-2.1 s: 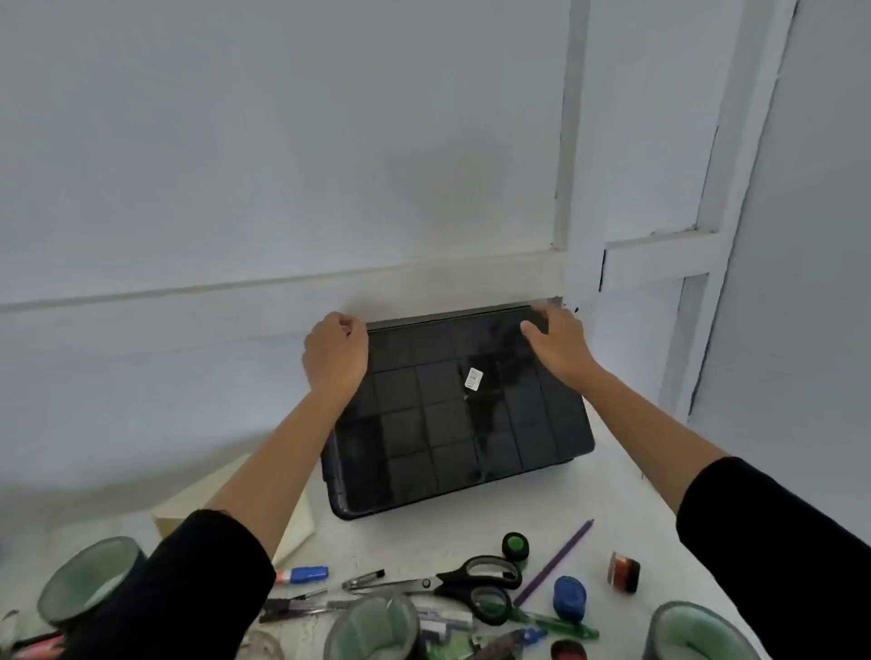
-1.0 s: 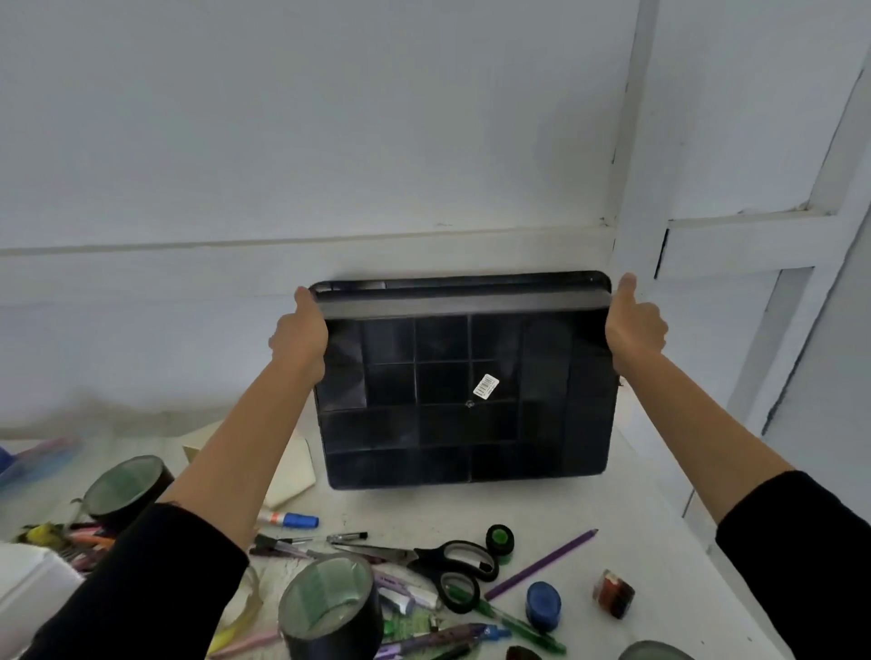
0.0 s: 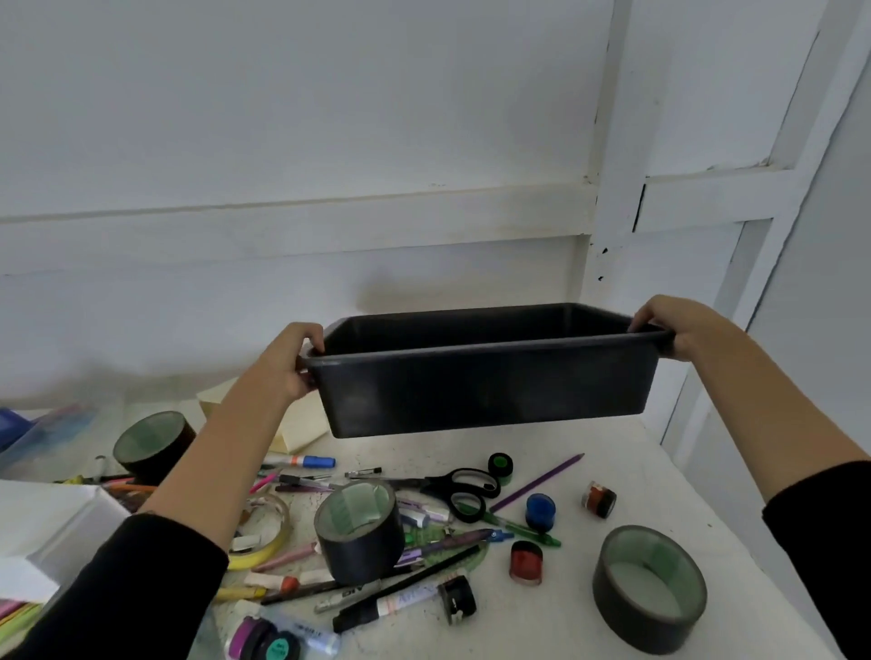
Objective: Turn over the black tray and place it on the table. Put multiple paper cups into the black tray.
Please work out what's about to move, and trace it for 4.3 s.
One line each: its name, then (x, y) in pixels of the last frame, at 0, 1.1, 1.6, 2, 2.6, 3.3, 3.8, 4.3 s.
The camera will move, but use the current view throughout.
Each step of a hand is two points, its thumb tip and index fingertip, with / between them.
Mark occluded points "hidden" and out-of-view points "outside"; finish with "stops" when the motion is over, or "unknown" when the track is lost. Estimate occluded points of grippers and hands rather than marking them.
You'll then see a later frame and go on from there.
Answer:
black plastic tray: (483, 370) (478, 393) (474, 392) (491, 387) stops
black tape roll with green core: (152, 446) (152, 446) (152, 446) (152, 446) (152, 446) (164, 441) (196, 317) (392, 327)
left hand: (323, 353)/(324, 344) (351, 388)/(353, 387) (347, 380)/(335, 371) (363, 352)/(352, 337) (158, 428)/(153, 413) (154, 455)/(140, 425) (189, 339)/(171, 290) (401, 347)/(374, 316)
right hand: (634, 333)/(635, 326) (605, 373)/(600, 376) (596, 372)/(595, 360) (470, 358)/(460, 338) (244, 411)/(224, 399) (152, 478)/(177, 425) (185, 353)/(222, 305) (382, 359)/(407, 323)

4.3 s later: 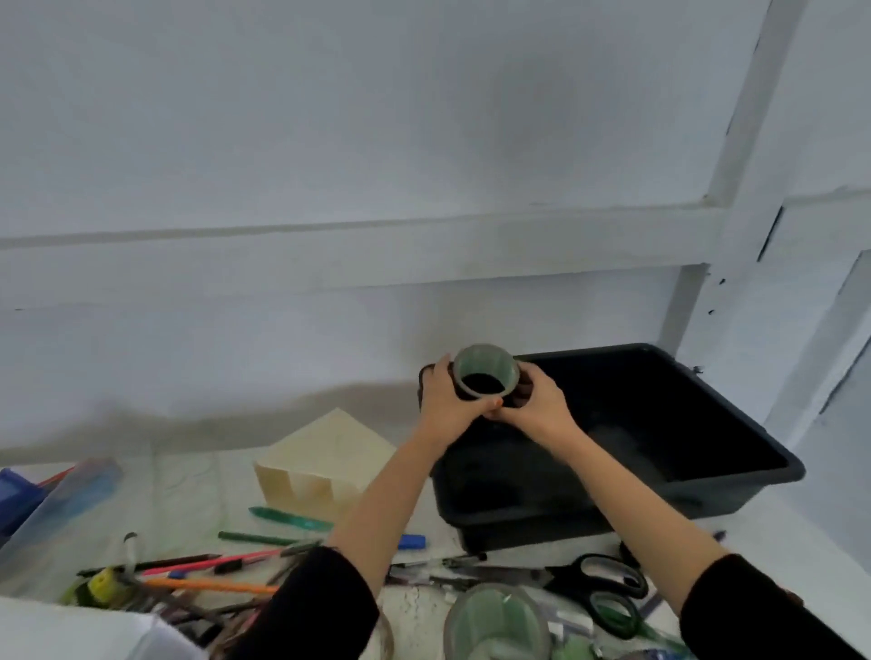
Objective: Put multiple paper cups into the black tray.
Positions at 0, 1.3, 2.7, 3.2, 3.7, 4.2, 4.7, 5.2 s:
black tape roll with green core: (486, 374) (466, 409) stops
black tape roll with green core: outside outside (343, 565) (502, 427) (492, 448) (489, 453) (481, 455) (481, 455)
black tape roll with green core: (497, 627) (497, 627) (579, 429) (561, 409) (527, 409) stops
left hand: (507, 403)/(462, 360) (314, 501)/(323, 494) (360, 621)/(336, 473) (538, 448)/(469, 381) (520, 467)/(474, 432) (514, 469)/(466, 411) (491, 415)/(482, 398) (662, 540)/(679, 524)
right hand: (481, 416)/(502, 369) (556, 455)/(540, 444) (569, 484)/(606, 406) (540, 431)/(587, 396) (513, 438)/(547, 398) (513, 433)/(544, 389) (560, 420)/(562, 383) (739, 545)/(723, 527)

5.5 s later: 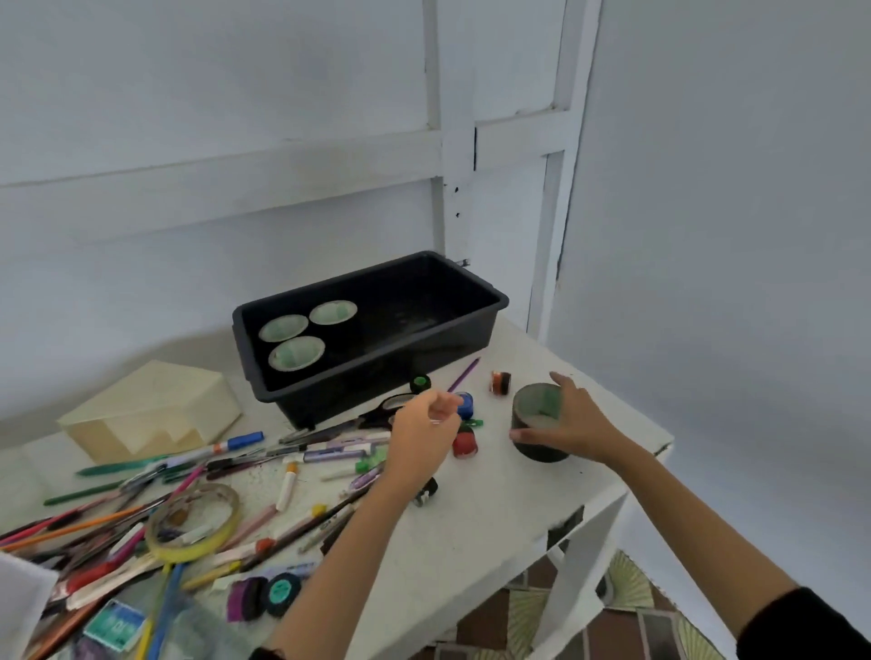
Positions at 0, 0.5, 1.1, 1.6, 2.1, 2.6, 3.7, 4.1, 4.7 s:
black tape roll with green core: (542, 420) (473, 335) (351, 333) (352, 343) stops
black tape roll with green core: outside outside outside outside outside outside outside outside (346, 306)
left hand: (450, 412)/(461, 400) (342, 386)/(355, 379) (274, 336)/(280, 322) (286, 349)/(287, 337) (207, 338)/(210, 328) outside outside outside (272, 322)/(283, 317)
right hand: (509, 434)/(548, 376) (449, 356)/(479, 301) (339, 351)/(362, 307) (342, 360)/(366, 317) (261, 327)/(246, 321) (62, 464)/(30, 478) outside outside/(9, 329) (326, 322)/(369, 285)

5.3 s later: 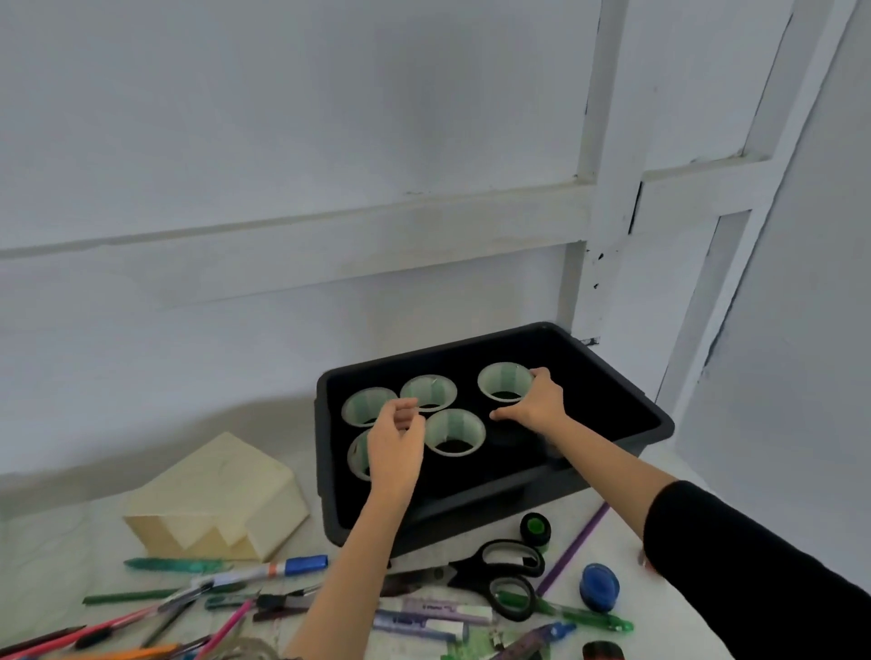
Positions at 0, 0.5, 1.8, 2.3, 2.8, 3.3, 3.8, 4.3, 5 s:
black tape roll with green core: (505, 388) (481, 386) stops
yellowish clear tape roll: hidden hidden outside outside (463, 395) (510, 426) (501, 438) (498, 438) (508, 439)
left hand: (416, 413)/(419, 401) (446, 433)/(440, 428) (92, 647)/(119, 626) outside/(125, 655) (344, 456)/(359, 450) (459, 444)/(435, 410) (476, 453)/(451, 404) (473, 454)/(453, 410) (317, 437)/(326, 424)
right hand: (489, 414)/(528, 376) (469, 415)/(503, 373) outside/(254, 616) outside/(263, 598) (441, 431)/(485, 359) (495, 449)/(527, 413) (484, 460)/(515, 416) (483, 463)/(512, 416) (390, 429)/(376, 430)

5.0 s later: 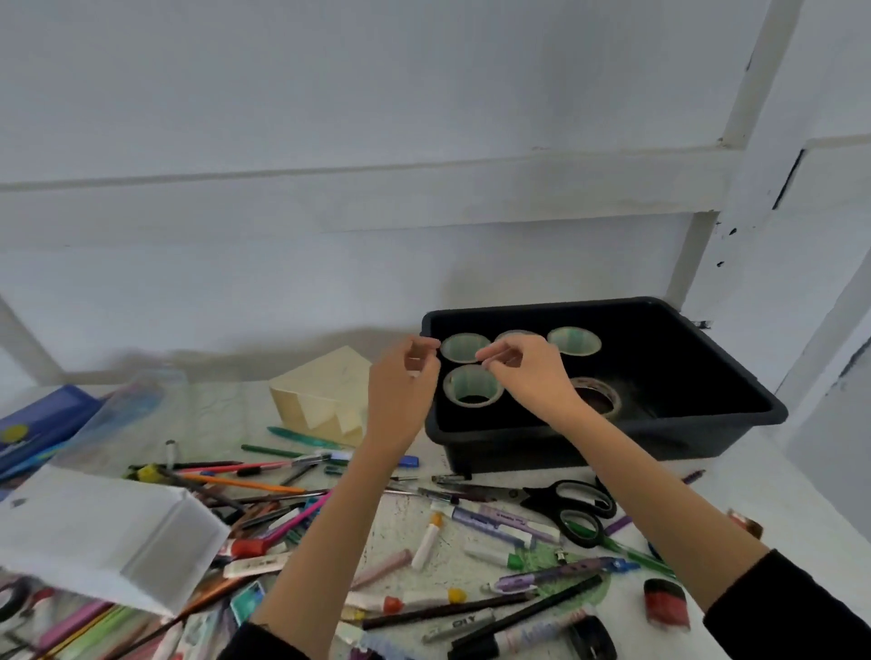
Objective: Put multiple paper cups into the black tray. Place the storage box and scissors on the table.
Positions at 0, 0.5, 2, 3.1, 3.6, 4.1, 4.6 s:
cream desk organizer: (324, 396) (324, 396) (360, 368) (367, 375) stops
white desk organizer: (109, 536) (109, 536) (109, 536) (109, 536) (110, 541) (181, 449) (241, 396)
left hand: (430, 351)/(439, 342) (223, 405)/(243, 402) (339, 387)/(345, 371) (263, 370)/(277, 368) outside/(14, 449) (25, 423)/(70, 434) (162, 374)/(190, 380)
right hand: (489, 360)/(477, 358) (358, 383)/(356, 377) (386, 364)/(377, 374) (310, 404)/(335, 397) (21, 595)/(96, 468) (131, 443)/(163, 440) (196, 387)/(241, 363)

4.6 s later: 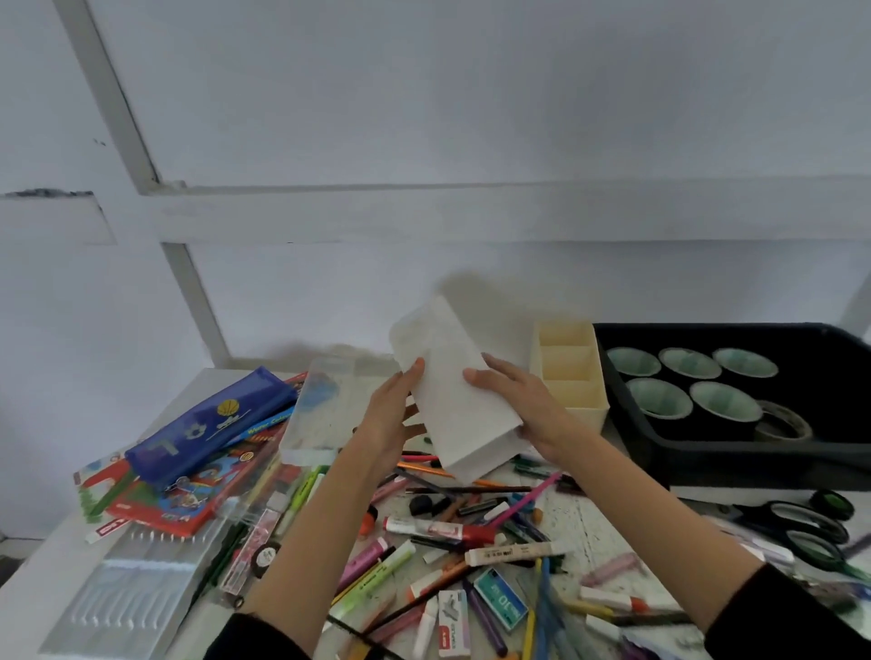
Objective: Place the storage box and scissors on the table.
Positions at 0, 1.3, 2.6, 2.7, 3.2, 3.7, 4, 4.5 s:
white desk organizer: (456, 388) (504, 339) (461, 305) (464, 310) (493, 340) (499, 343) (510, 345) (512, 347)
left hand: (420, 359)/(432, 367) (424, 363)/(420, 364) (424, 263)/(418, 244) (447, 260)/(444, 235) (467, 373)/(447, 353) (473, 385)/(484, 388) (483, 386)/(494, 390) (486, 387)/(495, 374)
right hand: (461, 373)/(472, 356) (547, 331)/(537, 316) (496, 325)/(503, 302) (503, 334)/(501, 327) (515, 382)/(503, 388) (515, 384)/(528, 355) (552, 374)/(547, 383) (562, 392)/(537, 375)

